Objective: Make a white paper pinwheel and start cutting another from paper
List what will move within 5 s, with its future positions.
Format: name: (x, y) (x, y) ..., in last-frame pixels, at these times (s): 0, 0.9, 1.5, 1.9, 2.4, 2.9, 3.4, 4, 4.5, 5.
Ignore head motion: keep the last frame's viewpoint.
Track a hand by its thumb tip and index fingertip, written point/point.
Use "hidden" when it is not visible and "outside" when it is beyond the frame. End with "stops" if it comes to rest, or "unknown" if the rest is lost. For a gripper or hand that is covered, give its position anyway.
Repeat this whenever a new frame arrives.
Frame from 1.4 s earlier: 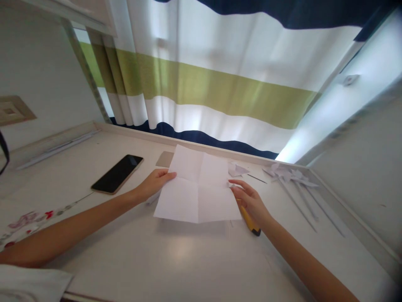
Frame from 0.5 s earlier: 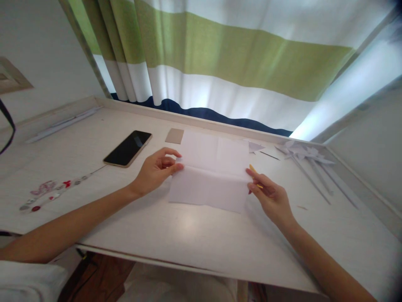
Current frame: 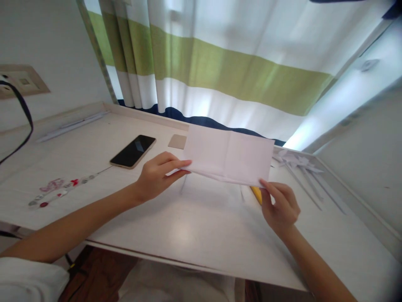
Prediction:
white paper sheet: (227, 156) (219, 187) (225, 167) (224, 176) (231, 188) (230, 208) (227, 207) (219, 206) (221, 214) (220, 205)
left hand: (187, 172)/(192, 163) (189, 191)/(199, 192) (212, 170)/(210, 173) (214, 176)/(211, 180) (227, 195)/(221, 188) (225, 197)/(217, 197) (222, 193)/(207, 195) (216, 185)/(205, 192) (221, 193)/(218, 198) (219, 186)/(211, 190)
right hand: (263, 188)/(264, 181) (241, 201)/(232, 195) (231, 182)/(234, 158) (237, 193)/(234, 179) (244, 195)/(241, 188) (243, 198)/(241, 199) (245, 193)/(244, 195) (255, 187)/(254, 188) (234, 190)/(229, 194) (237, 187)/(232, 191)

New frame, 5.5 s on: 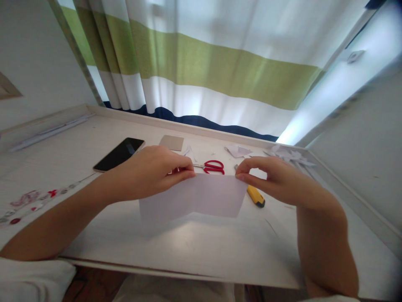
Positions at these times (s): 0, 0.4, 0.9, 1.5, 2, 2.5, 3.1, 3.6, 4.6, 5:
white paper sheet: (198, 197) (198, 201) (199, 198) (205, 196) (214, 186) (240, 172) (213, 181) (212, 178) (199, 154) (207, 172)
left hand: (193, 175)/(185, 180) (192, 175)/(183, 181) (203, 176)/(200, 177) (206, 178)/(204, 178) (204, 173)/(201, 171) (188, 151)/(184, 151) (204, 170)/(205, 169) (201, 170)/(204, 170) (177, 134)/(172, 135) (195, 157)/(190, 158)
right hand: (240, 177)/(237, 179) (248, 175)/(246, 178) (220, 174)/(215, 171) (217, 180)/(215, 182) (230, 171)/(229, 172) (258, 154)/(256, 156) (218, 172)/(216, 172) (222, 172)/(220, 177) (246, 149)/(245, 149) (226, 158)/(227, 145)

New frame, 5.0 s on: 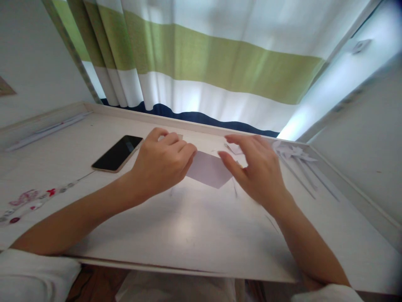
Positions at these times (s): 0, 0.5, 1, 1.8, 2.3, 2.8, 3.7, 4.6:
white paper sheet: (206, 169) (209, 174) (208, 172) (228, 165) (266, 152) (227, 160) (211, 181) (202, 207)
left hand: (193, 154)/(188, 155) (201, 165)/(199, 163) (202, 167)/(199, 166) (193, 156)/(189, 156) (173, 131)/(168, 133) unknown
right hand: (225, 154)/(226, 141) (217, 167)/(212, 166) (219, 168)/(214, 167) (253, 157)/(248, 158) (292, 138)/(287, 137) (246, 144)/(243, 143) (227, 174)/(228, 172) (206, 227)/(208, 184)

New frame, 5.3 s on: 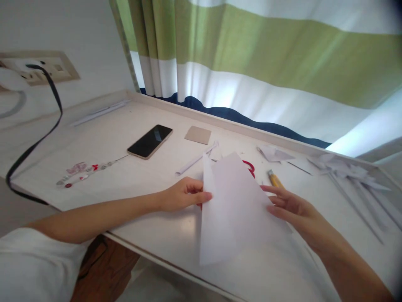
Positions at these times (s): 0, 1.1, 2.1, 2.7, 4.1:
white paper sheet: (231, 206) (224, 204) (232, 220) (233, 225) (236, 228)
left hand: (213, 197)/(210, 207) (227, 170)/(224, 161) (240, 175)/(233, 182) (245, 172)/(242, 180) (245, 172)/(236, 180)
right hand: (268, 204)/(260, 189) (270, 219)/(268, 204) (248, 176)/(242, 179) (252, 173)/(247, 177) (249, 173)/(244, 178)

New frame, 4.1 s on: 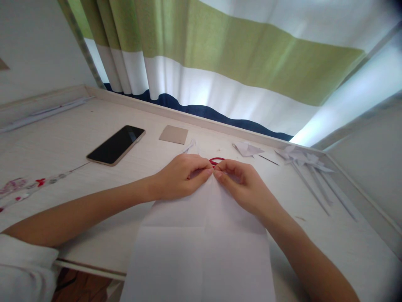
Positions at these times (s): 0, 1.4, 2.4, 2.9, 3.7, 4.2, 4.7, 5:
white paper sheet: (205, 231) (202, 244) (202, 239) (202, 239) (204, 234) (201, 228) stops
left hand: (212, 172)/(205, 181) (199, 215)/(204, 191) unknown
right hand: (217, 173)/(214, 178) (210, 222)/(205, 195) (208, 212)/(207, 189) (208, 211)/(208, 188) (211, 210)/(208, 190) (207, 216)/(205, 191) (207, 215)/(206, 191) unknown

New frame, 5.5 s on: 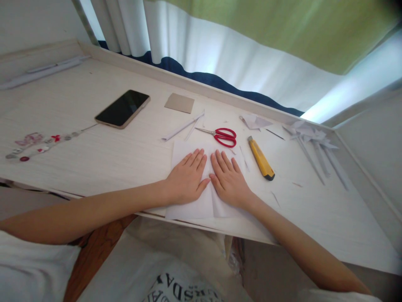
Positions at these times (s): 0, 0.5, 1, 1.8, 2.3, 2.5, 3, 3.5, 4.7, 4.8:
white paper sheet: (208, 183) (208, 183) (209, 176) (209, 174) hidden hidden hidden hidden (198, 170) (199, 168)

